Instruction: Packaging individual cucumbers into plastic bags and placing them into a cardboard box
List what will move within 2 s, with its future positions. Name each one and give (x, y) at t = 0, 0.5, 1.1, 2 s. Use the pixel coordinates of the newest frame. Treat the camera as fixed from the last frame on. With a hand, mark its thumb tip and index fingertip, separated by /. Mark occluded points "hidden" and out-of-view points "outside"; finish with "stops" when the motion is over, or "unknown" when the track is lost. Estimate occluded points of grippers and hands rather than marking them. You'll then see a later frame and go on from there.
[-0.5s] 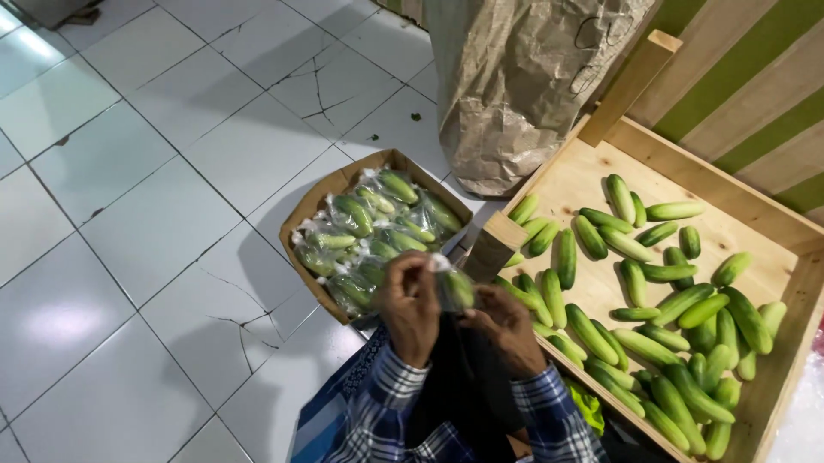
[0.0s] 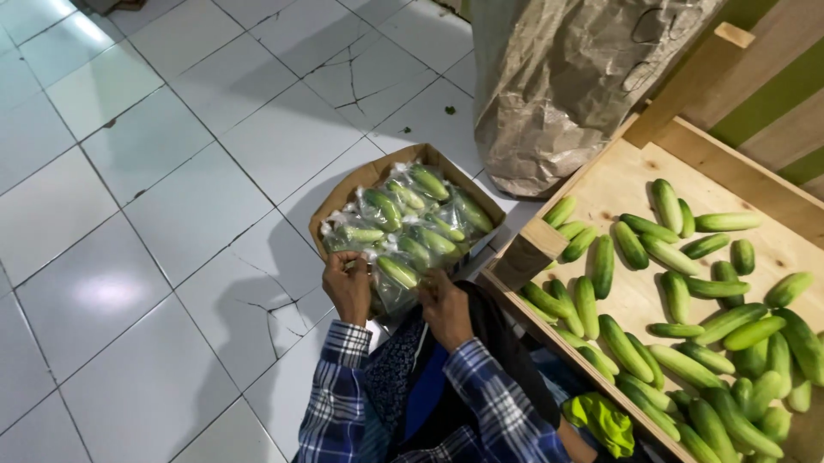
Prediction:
cucumber in clear plastic bag: (397, 273) (380, 279) (386, 284) (392, 273)
left hand: (364, 256)/(359, 257) (353, 262)/(351, 261) (381, 279)/(376, 265) (392, 282)/(391, 269)
right hand: (416, 287)/(422, 275) (399, 292)/(401, 289) (406, 300)/(393, 283) (392, 311)/(398, 282)

